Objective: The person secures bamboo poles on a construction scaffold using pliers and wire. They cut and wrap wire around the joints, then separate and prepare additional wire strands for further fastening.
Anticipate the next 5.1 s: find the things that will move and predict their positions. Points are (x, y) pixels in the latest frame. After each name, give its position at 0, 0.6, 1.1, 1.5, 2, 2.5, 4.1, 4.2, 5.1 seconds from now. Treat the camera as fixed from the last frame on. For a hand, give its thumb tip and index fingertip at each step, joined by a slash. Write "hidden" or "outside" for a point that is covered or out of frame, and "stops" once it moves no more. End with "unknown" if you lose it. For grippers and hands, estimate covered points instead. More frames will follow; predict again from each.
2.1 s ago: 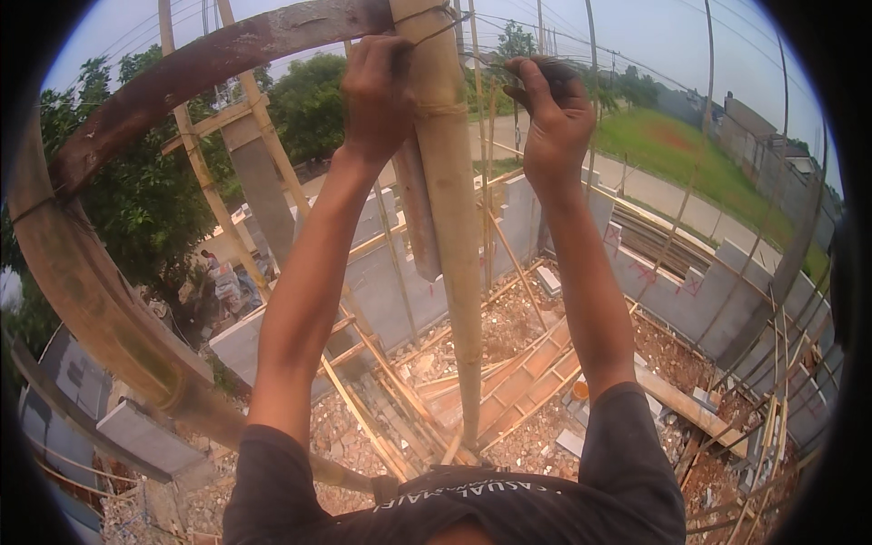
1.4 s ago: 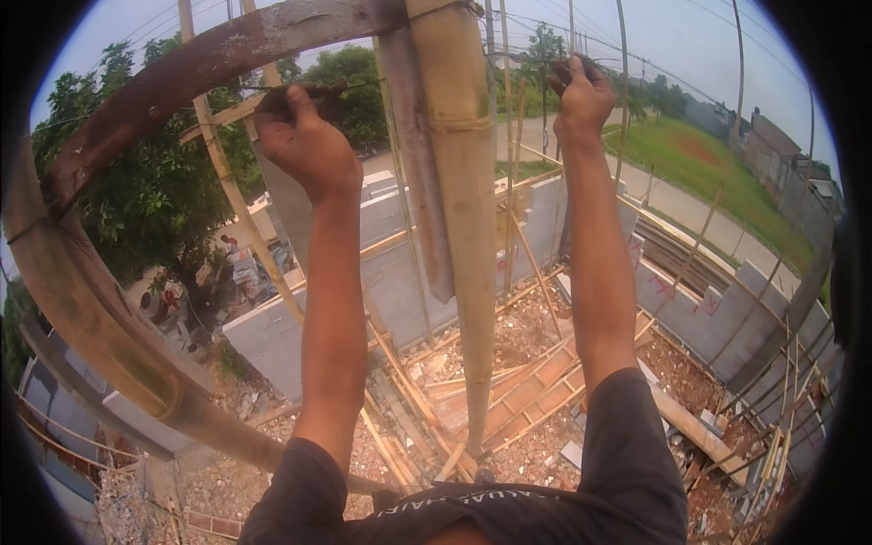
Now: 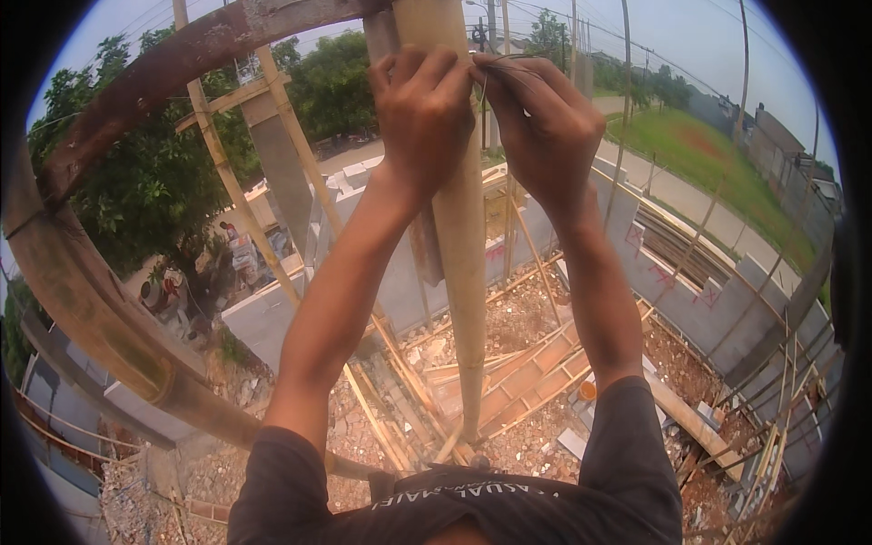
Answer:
dark tie wire strand: (481, 65) (488, 42) (460, 45) (454, 54) (444, 61) (498, 80) hidden hidden hidden
left hand: (459, 86)/(466, 72) (477, 59)/(474, 58) (461, 40)/(463, 37) (417, 32)/(431, 32) (420, 4)/(437, 6) (506, 9)/(507, 18) (476, 494)/(458, 491) (476, 495)/(459, 491) (474, 509)/(483, 504)
right hand: (494, 73)/(488, 58) (522, 68)/(497, 46) (474, 49)/(477, 48) (488, 64)/(501, 65) (475, 75)/(480, 70) (462, 87)/(474, 106) (459, 80)/(466, 75) (458, 76)/(464, 73) (468, 389)/(474, 387)

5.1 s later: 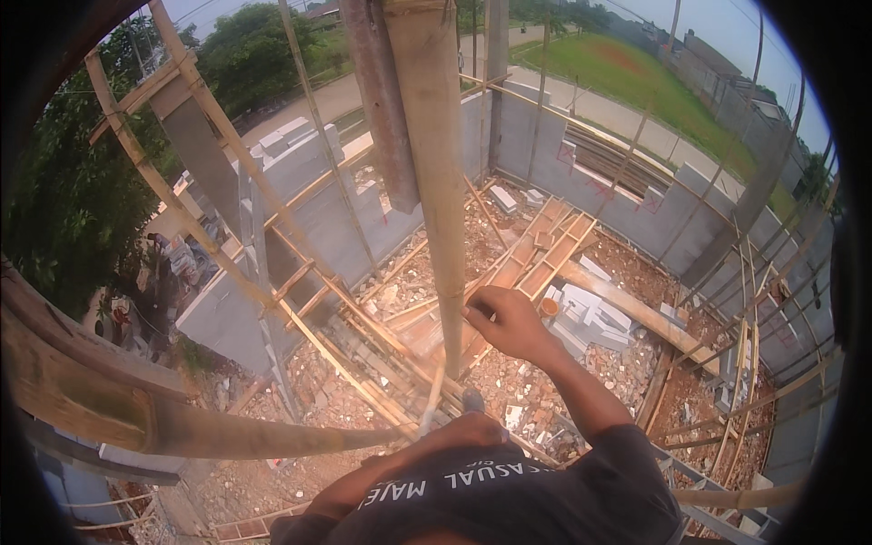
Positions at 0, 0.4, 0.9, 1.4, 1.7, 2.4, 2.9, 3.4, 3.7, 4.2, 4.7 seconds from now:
black pliers with orange bands: hidden hidden hidden (543, 380) (557, 345) (561, 48) (559, 5) outside outside outside (533, 59)
left hand: (501, 441)/(506, 434) (473, 438)/(480, 433) (496, 429)/(489, 424) (488, 410)/(490, 389) (549, 361)/(556, 324) (527, 5)/(566, 18) outside outside outside (645, 181)/(620, 143) (500, 143)/(503, 123)
right hand: (473, 315)/(477, 313) (489, 443)/(479, 434) (495, 430)/(507, 423) (561, 386)/(571, 371) (571, 345)/(556, 314) (653, 84)/(651, 54) (641, 16)/(629, 2) (660, 47)/outside (653, 28)/outside (637, 61)/(652, 65) (522, 102)/(535, 114)

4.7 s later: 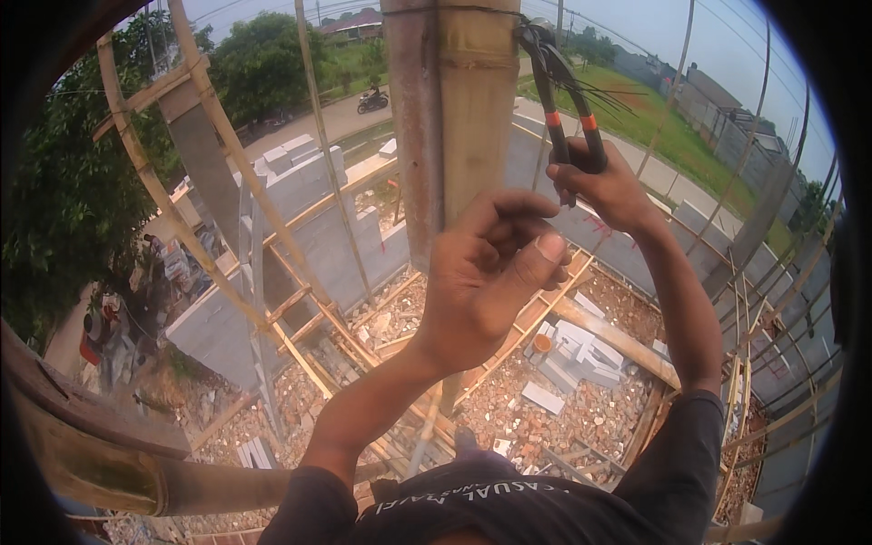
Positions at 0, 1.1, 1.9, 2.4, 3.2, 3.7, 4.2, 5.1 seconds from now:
black pliers with orange bands: (571, 120) (637, 64) (628, 61) (609, 43) (604, 92) (579, 97) (633, 50) (600, 29)
left hand: (553, 241)/(551, 210) (685, 79)/(683, 71) (687, 85)/(683, 76) (700, 99)/(689, 55) (624, 263)/(638, 236) (602, 266)/(619, 239) (689, 133)/(701, 74) (692, 52)/(689, 35)
right hand: (555, 168)/(565, 180) (717, 148)/(705, 97) (707, 162)/(696, 123) (715, 96)/(713, 64) (598, 136)/(610, 140) (565, 132)/(571, 138) (687, 99)/(680, 83) (701, 95)/(687, 54)

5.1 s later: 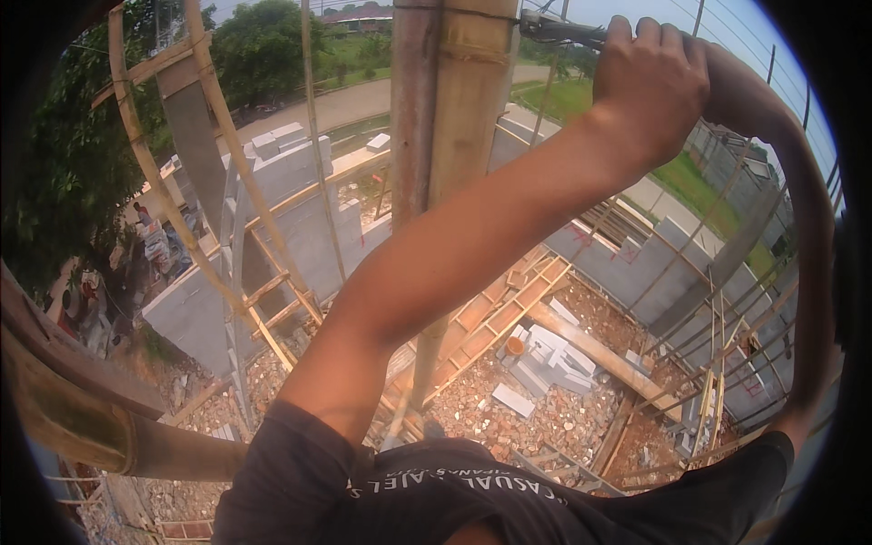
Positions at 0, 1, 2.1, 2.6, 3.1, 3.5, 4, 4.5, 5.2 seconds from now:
black pliers with orange bands: (599, 40) (605, 38) (660, 64) (610, 175) (470, 413) (421, 412) (401, 431) (419, 429) (421, 421)
left hand: (682, 66)/(682, 51) (674, 65)/(680, 51) (741, 194)/(760, 131) (597, 220)/(590, 184) (441, 360)/(470, 365) (373, 364)/(408, 378) (351, 388)/(384, 416) (395, 382)/(404, 410) (394, 368)/(416, 397)
right hand: (689, 107)/(680, 69) (704, 83)/(698, 57) (688, 108)/(698, 88) (598, 227)/(604, 241) (478, 437)/(457, 447) (440, 447)/(416, 438) (443, 462)/(403, 447) (438, 461)/(420, 459) (411, 442)/(413, 442)

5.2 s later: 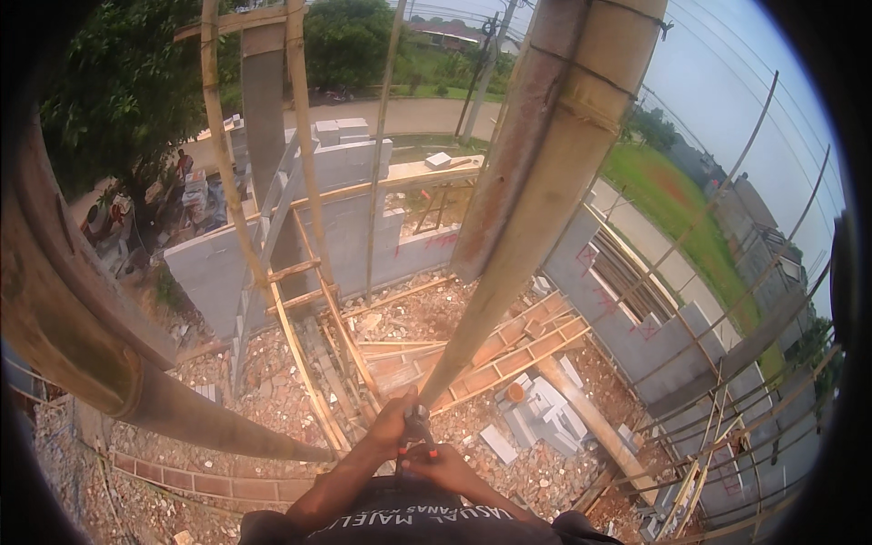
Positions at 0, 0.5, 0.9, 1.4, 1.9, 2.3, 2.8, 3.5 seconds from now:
black pliers with orange bands: (420, 443) (411, 466) (439, 465) (434, 450) (445, 438) (460, 388) (405, 330) (382, 337)
left hand: (408, 386)/(422, 419) (425, 433)/(406, 434) (355, 290)/(354, 306) (458, 128)/(479, 160) (434, 170)/(477, 185) (431, 249)/(462, 258) (447, 252)/(471, 247) (446, 269)/(461, 267)
right hand: (405, 461)/(405, 461) (420, 491)/(398, 477) (435, 486)/(416, 448) (428, 469)/(414, 449) (444, 447)/(433, 430) (446, 382)/(453, 367) (407, 314)/(418, 303) (394, 321)/(405, 311)

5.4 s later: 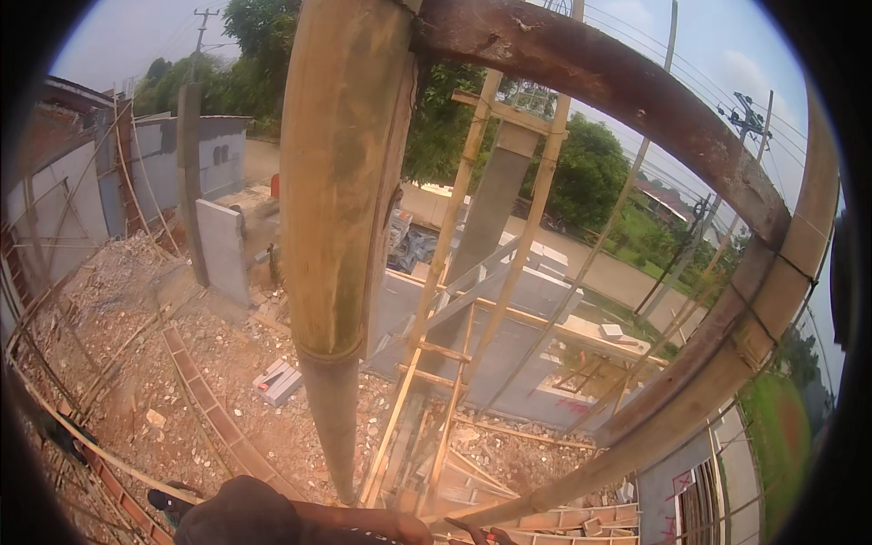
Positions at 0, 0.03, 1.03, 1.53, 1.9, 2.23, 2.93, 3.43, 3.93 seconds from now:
black pliers with orange bands: (480, 534) (479, 535) (459, 534) (464, 534) outside hidden hidden hidden hidden
coil of dark wire: hidden hidden (328, 517) (328, 517) (328, 517) (330, 522) (334, 535) (340, 528) (330, 525)
left hand: outside outside (451, 537)/outside (453, 535)/(449, 544) (446, 538)/(444, 541) (397, 520)/(388, 518) (324, 518)/(336, 526) (352, 535)/(351, 528) (343, 536)/(341, 524)
right hand: (464, 531)/(464, 528) (462, 530)/(463, 526) outside/(460, 544) outside/(467, 544) outside (476, 534)/(471, 534) (362, 523)/(358, 526) (361, 529)/(360, 526) (351, 533)/(350, 529)

